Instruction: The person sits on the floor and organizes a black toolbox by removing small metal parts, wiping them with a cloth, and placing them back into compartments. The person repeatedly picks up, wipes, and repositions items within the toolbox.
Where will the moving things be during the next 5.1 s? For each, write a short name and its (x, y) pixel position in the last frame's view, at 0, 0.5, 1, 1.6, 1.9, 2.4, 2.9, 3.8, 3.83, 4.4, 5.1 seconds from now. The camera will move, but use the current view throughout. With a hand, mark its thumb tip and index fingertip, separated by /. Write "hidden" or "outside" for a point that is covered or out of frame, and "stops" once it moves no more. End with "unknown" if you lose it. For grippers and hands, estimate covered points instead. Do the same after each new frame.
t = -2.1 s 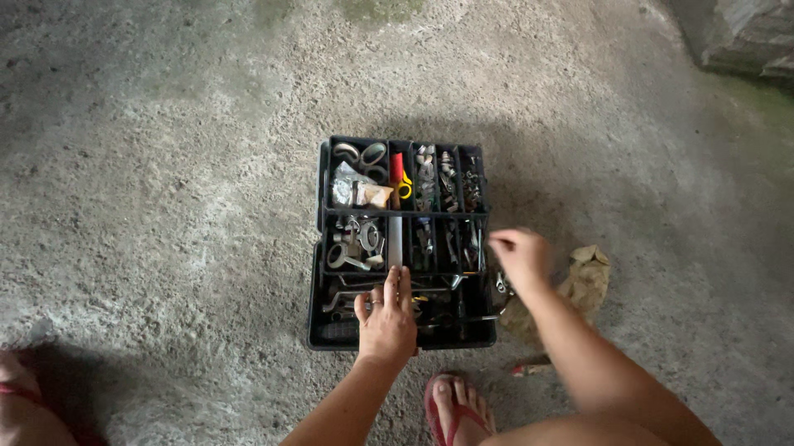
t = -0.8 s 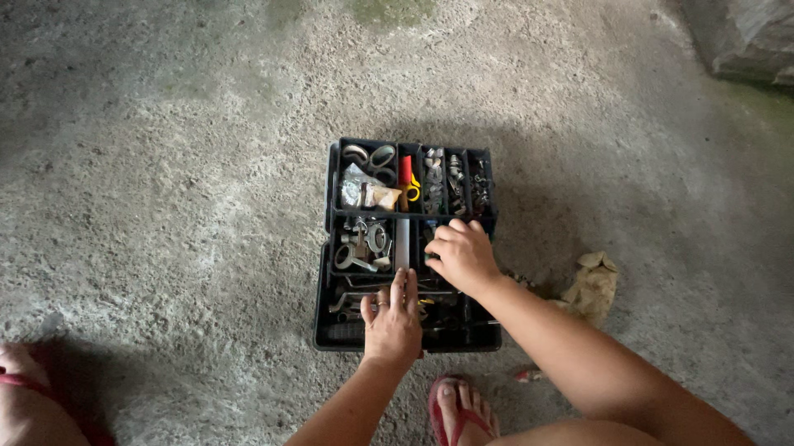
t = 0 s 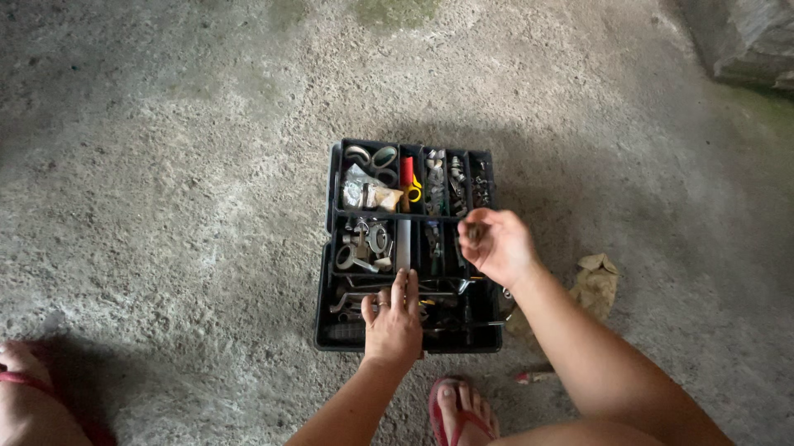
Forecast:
small flat metal bracket: hidden hidden (432, 252) (421, 258) (421, 256) (518, 258) hidden hidden hidden hidden hidden
small blue and silver metal parts: (433, 235) (433, 235) (433, 235) (433, 235) (433, 235) (433, 235) (433, 235) (435, 239) (435, 240) (436, 242) (429, 254)
left hand: (409, 322)/(407, 271) (410, 317)/(407, 270) (413, 314)/(408, 270) (437, 312)/(426, 275) (436, 319)/(430, 292) (427, 320)/(424, 287) (422, 324)/(421, 290) (420, 328)/(419, 304) stops
right hand: (481, 216)/(471, 224) (434, 267)/(437, 254) (428, 264)/(436, 255) (449, 241)/(453, 234) (427, 268)/(431, 258) (513, 263)/(523, 268) (510, 242)/(513, 239) (441, 254)/(431, 231) (441, 254)/(430, 231) (439, 254)/(434, 234) (432, 269)/(427, 234)

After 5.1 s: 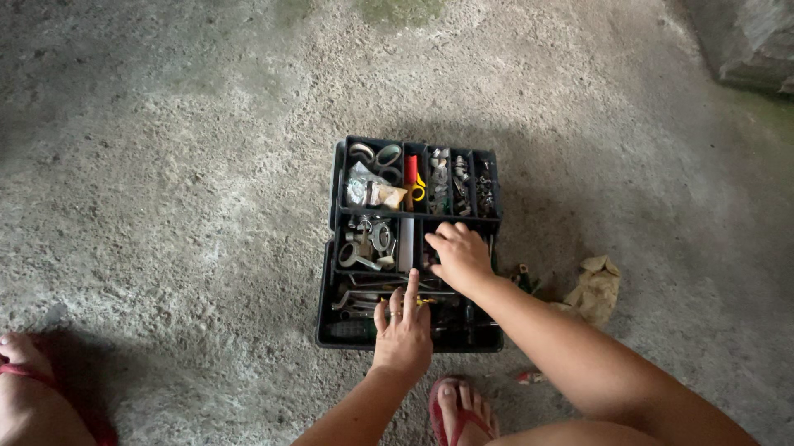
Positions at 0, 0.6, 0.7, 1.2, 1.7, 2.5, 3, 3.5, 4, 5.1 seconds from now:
dirty tan cloth: (592, 297) (592, 297) (592, 297) (592, 297) (592, 297) (592, 297) (592, 297) (592, 297) (592, 297) (537, 272)
small blue and silver metal parts: (432, 254) (433, 256) (432, 257) (430, 256) (461, 241) hidden hidden hidden hidden hidden
left hand: (419, 330)/(419, 309) (419, 332)/(419, 307) (419, 332)/(419, 307) (420, 332)/(418, 307) (419, 334)/(419, 308) (420, 331)/(420, 307) (420, 331)/(422, 308) (419, 334)/(419, 310) (420, 332)/(420, 306) (499, 272)/(498, 266)
right hand: (434, 270)/(430, 235) (431, 267)/(431, 247) (429, 267)/(430, 247) (428, 266)/(429, 249) (456, 247)/(458, 239) (485, 236)/(483, 229) (445, 251)/(439, 223) (433, 252)/(437, 244) (522, 273)/(535, 268) (590, 241)/(561, 237)

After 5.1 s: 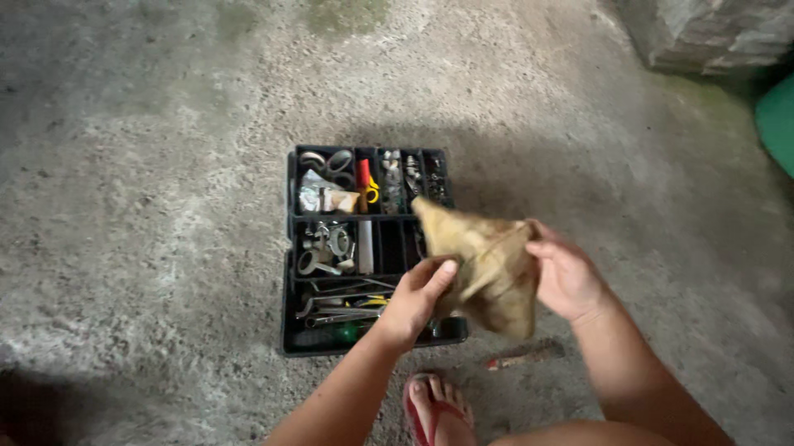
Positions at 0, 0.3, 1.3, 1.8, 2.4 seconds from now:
dirty tan cloth: (486, 266) (453, 294) (407, 304) (395, 279) (401, 286)
left hand: (453, 270)/(453, 263) (436, 274)/(435, 265) (372, 316)/(358, 271) (372, 319)/(361, 275) (373, 312)/(361, 272)
right hand: (532, 232)/(505, 231) (498, 249)/(468, 259) (396, 277)/(400, 270) (391, 260)/(399, 247) (388, 253)/(391, 230)

